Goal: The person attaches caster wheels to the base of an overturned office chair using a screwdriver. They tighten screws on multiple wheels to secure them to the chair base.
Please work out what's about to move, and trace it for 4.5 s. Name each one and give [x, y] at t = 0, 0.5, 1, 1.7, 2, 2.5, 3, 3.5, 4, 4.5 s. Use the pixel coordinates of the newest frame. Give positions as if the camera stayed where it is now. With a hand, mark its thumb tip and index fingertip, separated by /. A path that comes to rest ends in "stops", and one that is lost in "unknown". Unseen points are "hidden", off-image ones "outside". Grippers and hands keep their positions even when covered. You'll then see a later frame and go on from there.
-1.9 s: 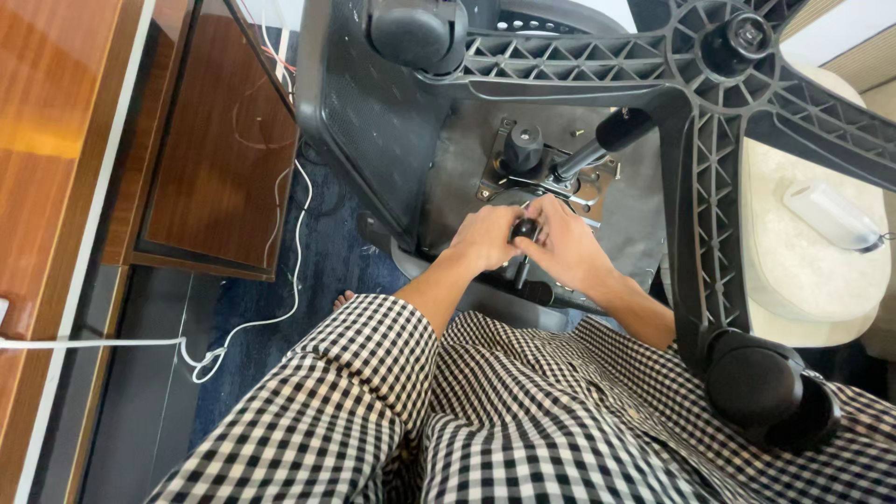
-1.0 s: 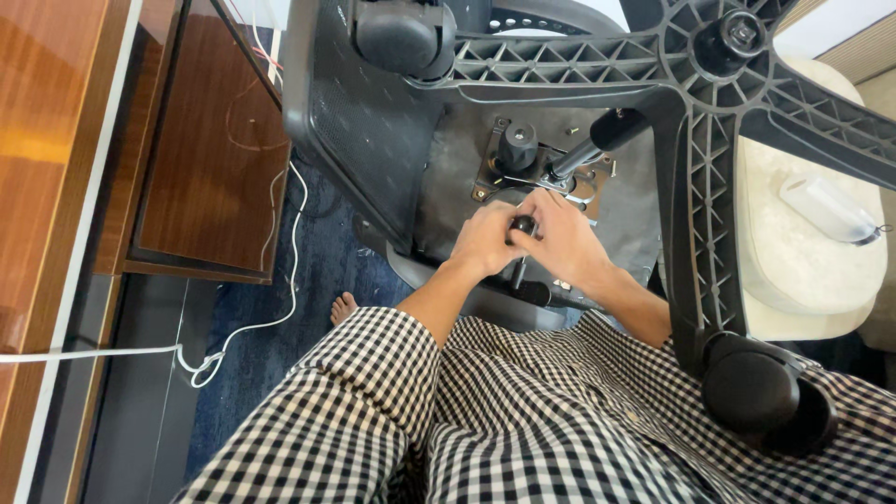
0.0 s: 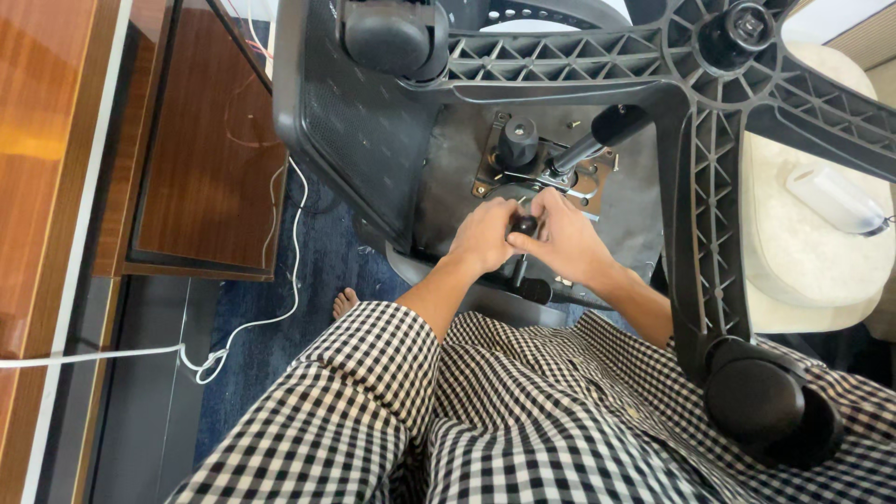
left hand: [525, 244]/[517, 218] [522, 236]/[521, 210] [517, 237]/[513, 207] [528, 240]/[523, 208] [532, 230]/[531, 199] [526, 234]/[519, 189] [527, 234]/[524, 201] [528, 241]/[522, 208] [536, 246]/[529, 216] [528, 238]/[530, 207]
right hand: [516, 240]/[538, 215] [518, 236]/[527, 203] [520, 241]/[515, 206] [526, 230]/[541, 208] [528, 227]/[529, 196] [520, 232]/[521, 208] [529, 231]/[533, 199] [528, 239]/[534, 208] stops

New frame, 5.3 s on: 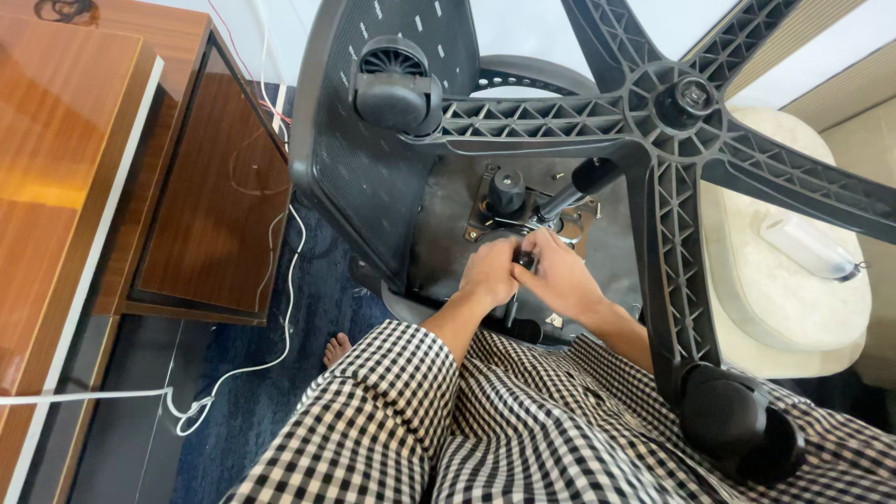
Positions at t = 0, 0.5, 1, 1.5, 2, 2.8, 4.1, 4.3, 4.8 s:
left hand: [519, 268]/[525, 242] [516, 273]/[520, 238] [518, 275]/[521, 248] [519, 275]/[516, 246] [521, 285]/[518, 246] [522, 283]/[524, 238] [521, 281]/[519, 228] [520, 284]/[517, 260] [514, 282]/[520, 243]

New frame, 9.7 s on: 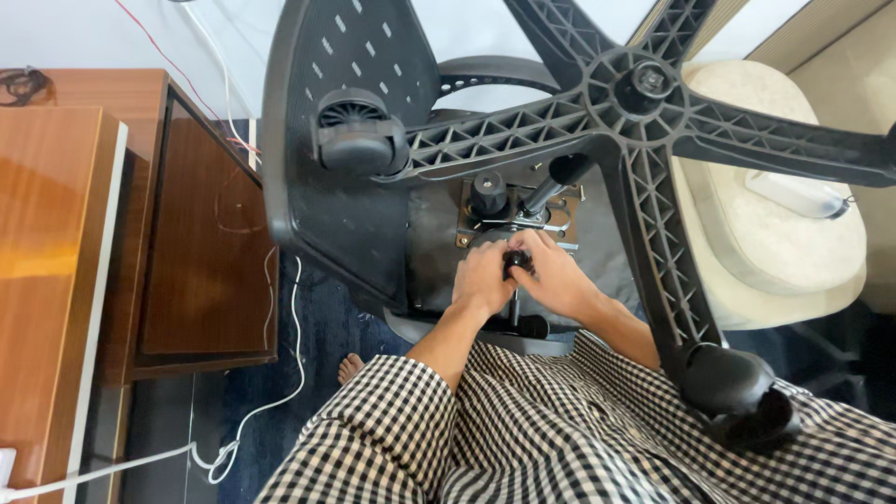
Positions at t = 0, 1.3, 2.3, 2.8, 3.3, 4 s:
left hand: [514, 278]/[507, 254] [514, 282]/[510, 225] [507, 278]/[502, 220] [508, 281]/[502, 257] [510, 285]/[501, 263] [509, 280]/[491, 248]

